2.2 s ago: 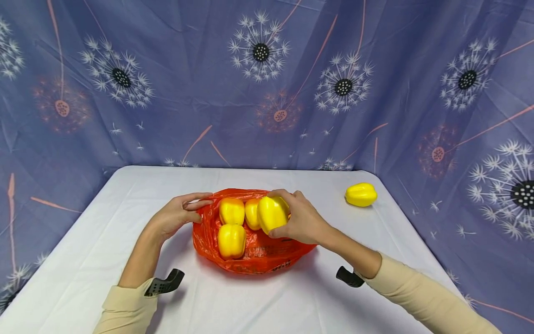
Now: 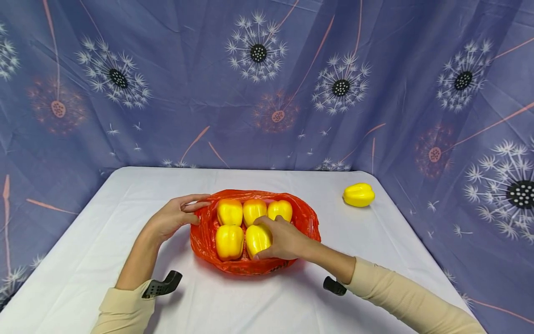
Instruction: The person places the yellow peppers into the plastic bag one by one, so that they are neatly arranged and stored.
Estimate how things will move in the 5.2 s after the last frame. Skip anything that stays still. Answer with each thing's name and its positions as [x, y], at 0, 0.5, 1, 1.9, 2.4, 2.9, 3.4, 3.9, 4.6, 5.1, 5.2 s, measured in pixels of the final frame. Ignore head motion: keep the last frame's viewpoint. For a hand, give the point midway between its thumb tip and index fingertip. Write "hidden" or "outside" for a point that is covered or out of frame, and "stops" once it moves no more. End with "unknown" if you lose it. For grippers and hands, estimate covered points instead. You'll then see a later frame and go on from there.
right hand: [253, 243] [254, 242] [258, 240] [257, 239] [257, 237] [271, 213] [292, 197] [317, 179] [352, 172] [362, 180] [362, 181]

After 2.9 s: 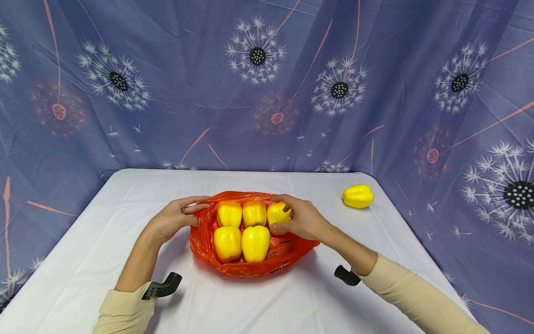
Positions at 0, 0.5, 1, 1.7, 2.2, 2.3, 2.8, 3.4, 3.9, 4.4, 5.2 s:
right hand: [271, 215] [291, 199] [316, 180] [351, 173] [361, 181] [361, 182] [359, 187] stops

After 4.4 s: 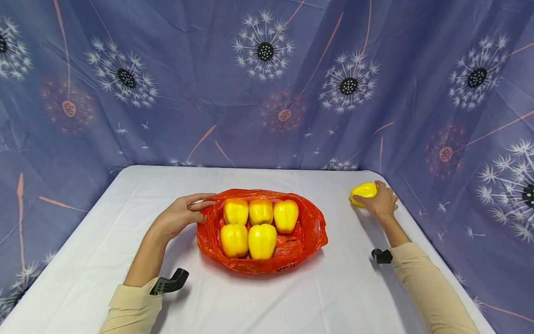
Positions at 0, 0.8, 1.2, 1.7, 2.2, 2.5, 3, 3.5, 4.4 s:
yellow bell pepper: [364, 194] [362, 193] [362, 193] [358, 189] [343, 181] [331, 179] [310, 191] [291, 214] [290, 239]
right hand: [369, 189] [366, 189] [367, 190] [363, 187] [345, 179] [332, 179] [309, 191] [289, 214] [289, 240]

